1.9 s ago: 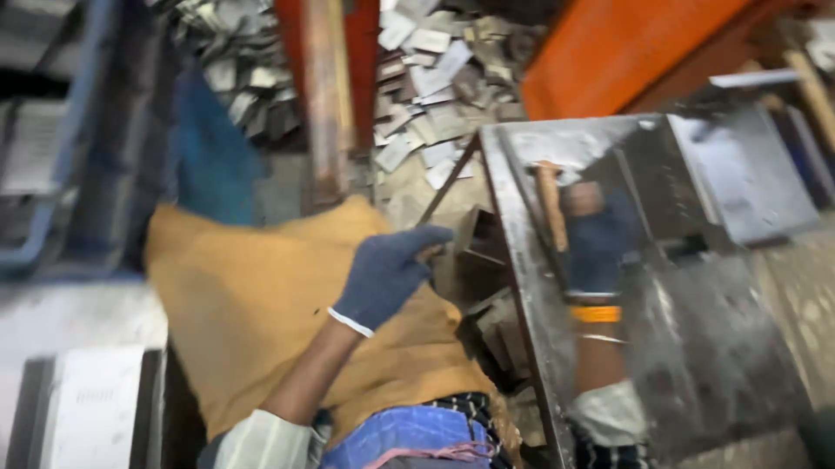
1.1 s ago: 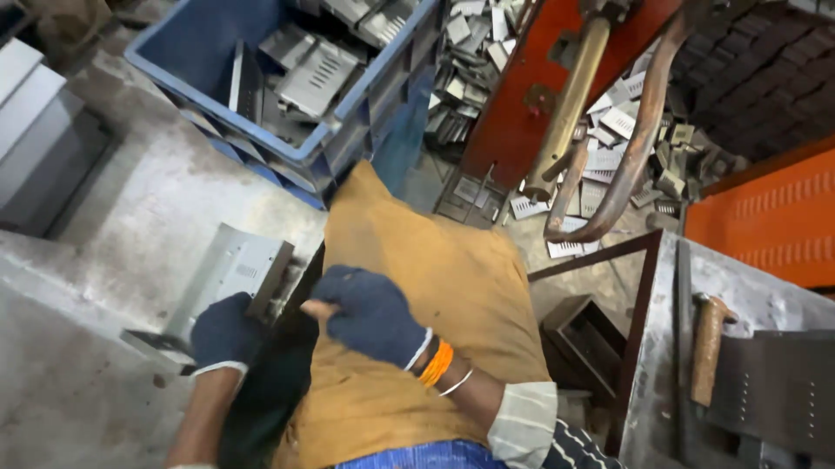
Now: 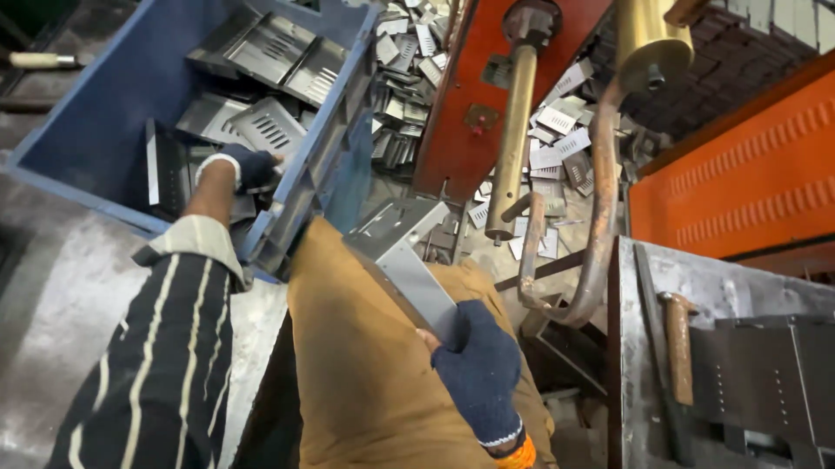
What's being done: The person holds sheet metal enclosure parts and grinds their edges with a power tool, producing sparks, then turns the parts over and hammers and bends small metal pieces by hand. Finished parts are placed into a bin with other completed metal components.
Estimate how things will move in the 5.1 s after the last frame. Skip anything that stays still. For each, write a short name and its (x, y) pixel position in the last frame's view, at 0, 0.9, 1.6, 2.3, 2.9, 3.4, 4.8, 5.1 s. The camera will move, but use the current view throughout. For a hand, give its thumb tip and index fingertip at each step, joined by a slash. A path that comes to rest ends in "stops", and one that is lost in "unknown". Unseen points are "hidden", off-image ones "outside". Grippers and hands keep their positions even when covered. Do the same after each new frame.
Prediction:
bent sheet metal enclosure body: (407, 267) (415, 247) outside (608, 292) (609, 299) (624, 256) (642, 261) (605, 273)
small louvered metal panel: (271, 133) (253, 99) (417, 279) (451, 306) (477, 299) (500, 269) (510, 282) (512, 317)
left hand: (281, 160)/(254, 171) (231, 130)/(228, 128) (363, 290)/(434, 240) (433, 278)/(467, 290) (469, 264)/(498, 255) (539, 319)/(483, 235) (494, 253)/(468, 199) (469, 246)/(482, 217)
right hand: (423, 333)/(456, 321) (417, 311)/(452, 290) outside (582, 355)/(585, 316) (572, 354)/(584, 318) (602, 312)/(595, 279) (620, 313)/(632, 271) (625, 308)/(608, 272)

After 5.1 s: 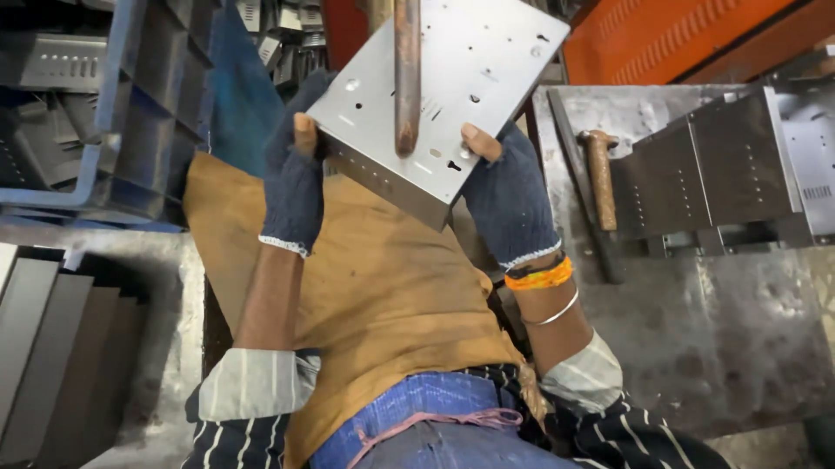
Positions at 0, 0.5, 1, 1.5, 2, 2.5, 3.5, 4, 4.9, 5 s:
bent sheet metal enclosure body: (437, 98) (456, 102) (469, 94) (484, 92) (474, 87) (453, 58) (404, 67) (394, 82) (445, 162) (462, 157)
small louvered metal panel: (381, 182) (422, 203) (435, 195) (443, 200) (450, 208) (459, 179) (414, 194) (384, 203) (378, 151) (382, 155)
left hand: (303, 116)/(323, 87) (353, 162)/(377, 114) (373, 163)/(389, 134) (374, 171)/(391, 137) (385, 181)/(399, 153) (417, 185)/(391, 135) (352, 202)/(329, 154) (320, 195)/(318, 175) (394, 160)/(359, 94) (402, 172)/(366, 94)
right hand: (473, 132)/(458, 105) (494, 127)/(481, 106) (499, 125)/(502, 97) (504, 130)/(516, 92) (502, 135)/(511, 92) (502, 78)/(493, 48) (455, 90)/(450, 49) (449, 116)/(456, 79) (430, 123)/(444, 152) (434, 108)/(448, 133)

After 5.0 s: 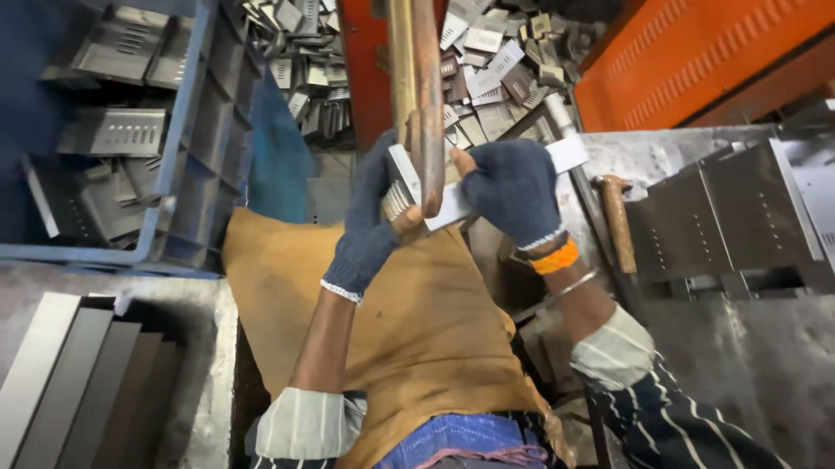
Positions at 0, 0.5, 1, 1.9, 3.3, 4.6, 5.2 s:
bent sheet metal enclosure body: (476, 193) (502, 177) (496, 169) (391, 277) (329, 177) (452, 308) outside
small louvered metal panel: (402, 193) (407, 187) (408, 183) (394, 269) (456, 201) (537, 270) outside
left hand: (421, 208)/(388, 140) (421, 220)/(392, 142) (422, 211)/(400, 146) (301, 278)/(326, 267) (403, 188)/(381, 188) (504, 265)/(482, 294) (694, 326)/(718, 303)
right hand: (449, 150)/(463, 171) (463, 169)/(487, 184) (458, 165)/(481, 181) (480, 245)/(471, 265) (444, 235)/(466, 169) (534, 220)/(508, 247) outside

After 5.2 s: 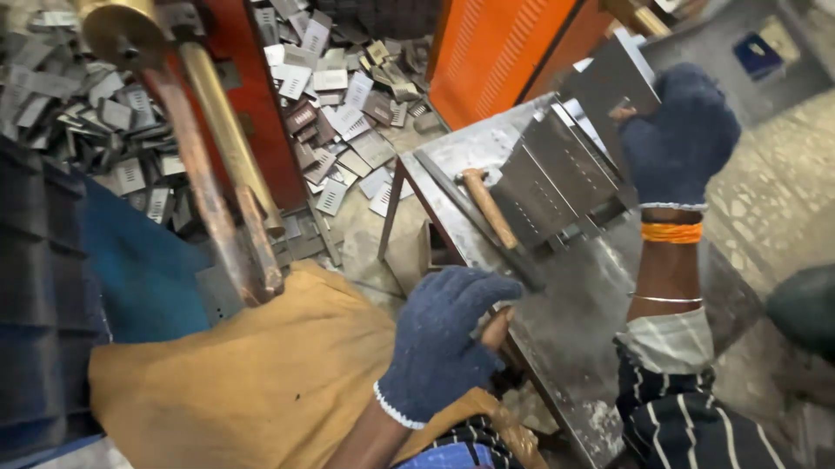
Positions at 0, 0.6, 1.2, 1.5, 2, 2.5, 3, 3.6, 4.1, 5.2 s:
bent sheet metal enclosure body: (613, 98) (602, 146) hidden hidden hidden hidden hidden hidden hidden hidden
small louvered metal panel: (616, 91) (604, 151) hidden hidden hidden hidden hidden hidden hidden hidden
bent sheet metal enclosure body: outside outside outside outside outside outside outside outside outside (126, 360)
small louvered metal panel: hidden hidden hidden hidden outside outside outside outside outside (189, 365)
left hand: (506, 315)/(510, 289) (384, 301)/(381, 300) outside outside outside outside outside outside outside (203, 352)/(244, 324)
right hand: (629, 120)/(656, 103) (404, 264)/(407, 248) outside outside outside (180, 421)/(170, 390) (194, 370)/(218, 334) (202, 367)/(215, 325) (198, 407)/(223, 366) (336, 258)/(333, 227)

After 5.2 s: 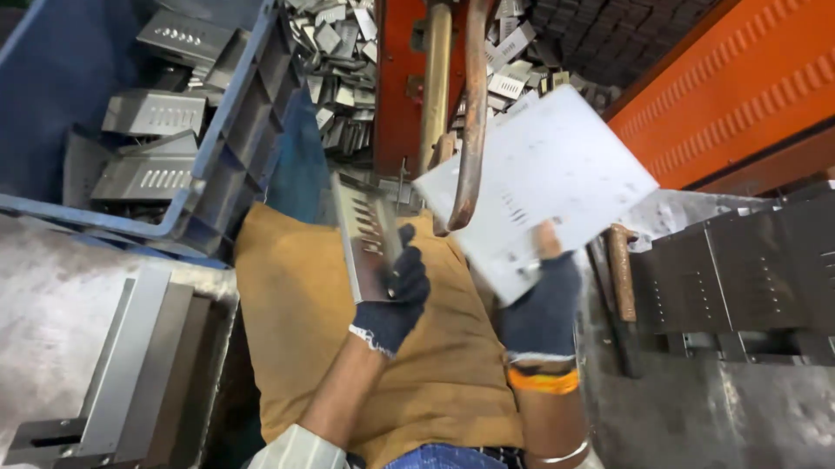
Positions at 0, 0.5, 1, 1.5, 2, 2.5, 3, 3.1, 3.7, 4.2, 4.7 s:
bent sheet metal enclosure body: (538, 189) (506, 200) (503, 203) (512, 181) (513, 154) (509, 139) (506, 131) (507, 133) (519, 142) (504, 177) (518, 170)
small louvered metal panel: (368, 238) (411, 255) (412, 238) (419, 225) (421, 184) (422, 174) (417, 160) (416, 161) (421, 174) (449, 216) (477, 260)
left hand: (370, 237)/(413, 236) (386, 247)/(413, 265) (393, 224)/(421, 227) (440, 249)/(396, 187) (449, 206)/(401, 159) (458, 214)/(400, 148) (449, 204)/(398, 145) (446, 204)/(405, 148) (456, 220)/(404, 144) (383, 203)/(366, 161) (429, 220)/(447, 185)
right hand: (551, 228)/(549, 203) (496, 261)/(504, 235) (490, 255)/(501, 227) (497, 243)/(513, 219) (504, 212)/(507, 189) (509, 191)/(506, 171) (501, 185)/(502, 166) (498, 187)/(501, 169) (506, 197)/(521, 168) (516, 236)/(521, 203) (535, 213)/(548, 179)

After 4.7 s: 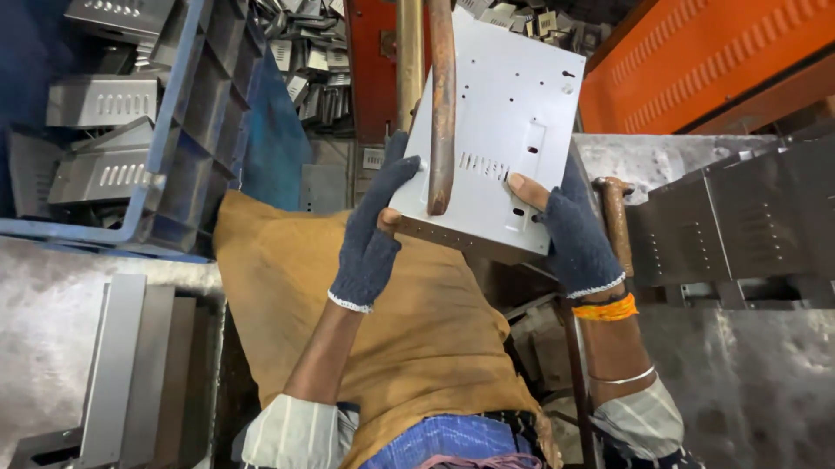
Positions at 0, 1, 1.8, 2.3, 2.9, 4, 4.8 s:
bent sheet metal enclosure body: (489, 137) (485, 123) (452, 109) (451, 110) (406, 105) (491, 219) (501, 208)
small louvered metal panel: (457, 241) (474, 234) (464, 230) (457, 228) (401, 222) (477, 290) (498, 274)
wooden-handled hammer: (616, 224) (616, 224) (616, 224) (616, 224) (616, 224) (636, 208) (628, 263)
left hand: (397, 208)/(414, 163) (399, 206)/(412, 190) (440, 227)/(419, 190) (407, 234)/(378, 198) (346, 227)/(336, 202) (483, 266)/(478, 257) (493, 245)/(497, 237)
right hand: (513, 182)/(524, 141) (507, 172)/(514, 136) (503, 131)/(505, 67) (493, 145)/(483, 111) (469, 142)/(460, 110) (584, 218)/(609, 202) (608, 257)/(592, 256)

